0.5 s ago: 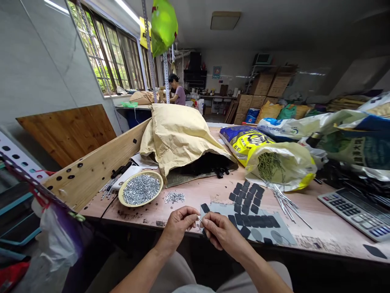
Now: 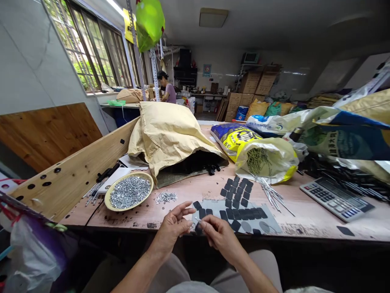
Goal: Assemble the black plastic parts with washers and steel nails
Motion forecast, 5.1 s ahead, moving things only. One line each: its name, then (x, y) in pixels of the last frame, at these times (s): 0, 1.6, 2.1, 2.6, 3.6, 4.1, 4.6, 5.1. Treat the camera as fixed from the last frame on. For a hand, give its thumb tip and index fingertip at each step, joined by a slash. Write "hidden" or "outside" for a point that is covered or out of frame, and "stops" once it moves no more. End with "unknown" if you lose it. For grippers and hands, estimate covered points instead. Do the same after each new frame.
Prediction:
bunch of black plastic parts: hidden hidden hidden (191, 179) (194, 172) (189, 182) (193, 190) (190, 188)
small handful of black plastic parts: hidden hidden hidden (211, 175) (212, 180) (214, 184) hidden hidden
left hand: (194, 220)/(191, 203) (178, 180)/(182, 170) (181, 175)/(187, 166) (185, 183)/(193, 179) (201, 177)/(198, 174) (195, 171)/(193, 176) (199, 196)/(203, 191) (199, 197)/(198, 189)

